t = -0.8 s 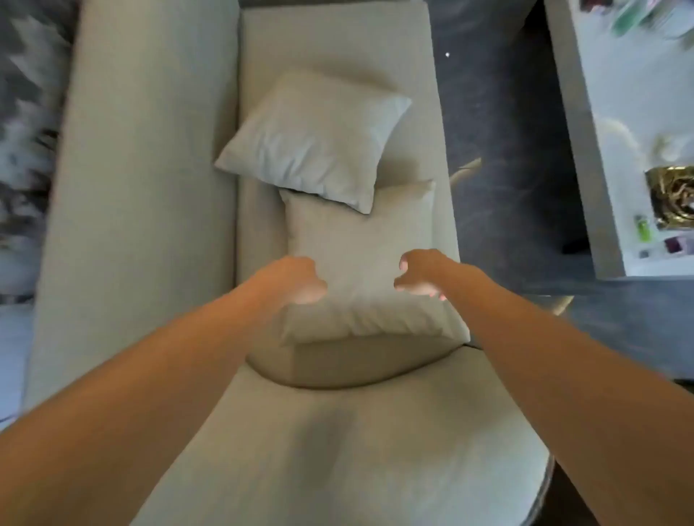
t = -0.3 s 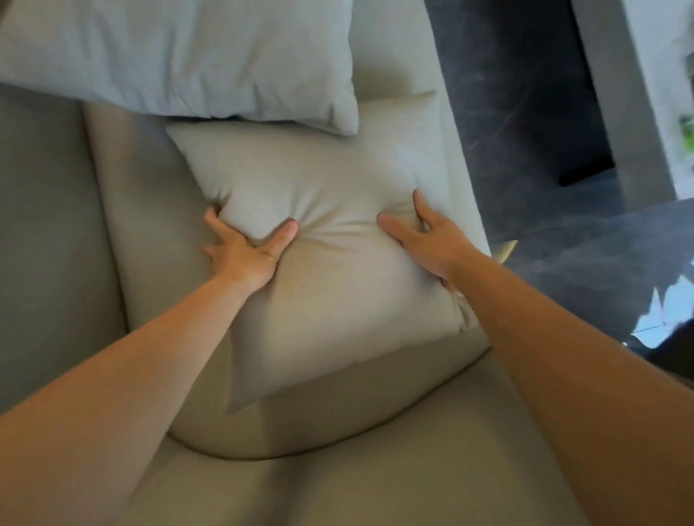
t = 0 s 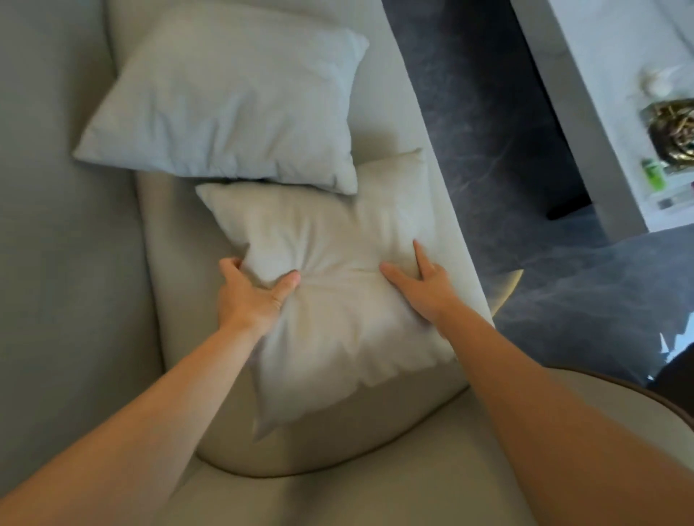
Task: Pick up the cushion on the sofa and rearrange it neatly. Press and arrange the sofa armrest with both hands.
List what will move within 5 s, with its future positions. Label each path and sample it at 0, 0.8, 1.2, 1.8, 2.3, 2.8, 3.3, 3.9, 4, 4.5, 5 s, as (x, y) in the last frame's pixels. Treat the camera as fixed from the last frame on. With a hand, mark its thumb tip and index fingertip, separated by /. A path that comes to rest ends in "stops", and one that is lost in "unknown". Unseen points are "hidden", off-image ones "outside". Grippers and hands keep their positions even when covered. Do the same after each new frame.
light beige square cushion: (334, 284) (116, 331) (139, 236) (139, 236) (139, 236) (139, 301) (57, 408) stops
light beige square cushion: (233, 98) (233, 98) (263, 102) (259, 91) outside outside stops
cream and tan curved sofa section: (314, 439) (314, 439) (314, 439) (314, 439) (314, 439) (314, 439) (314, 439) (293, 454) (295, 476) outside (240, 500)
left hand: (301, 271)/(249, 264) (54, 258)/outside (192, 100)/(148, 81) (145, 7)/(141, 4) outside outside outside outside outside outside outside
right hand: (382, 259)/(415, 238) (226, 276)/(246, 267) (289, 120)/(323, 107) (300, 107)/(318, 112) outside (74, 136)/(86, 154) outside outside outside outside outside

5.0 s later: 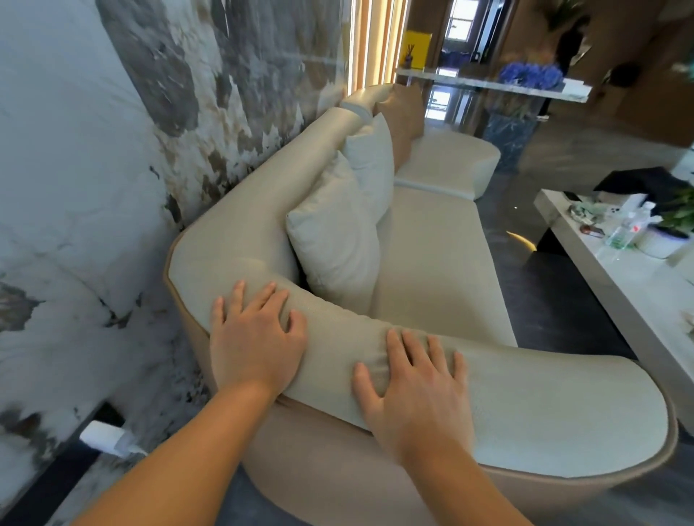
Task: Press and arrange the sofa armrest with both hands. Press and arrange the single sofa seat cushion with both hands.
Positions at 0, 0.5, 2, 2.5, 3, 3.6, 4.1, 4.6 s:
cream and tan curved sofa section: (396, 304) (391, 282) outside stops
left hand: (292, 310)/(283, 288) (293, 274)/(286, 259) unknown
right hand: (360, 366)/(389, 328) (351, 316)/(380, 292) unknown

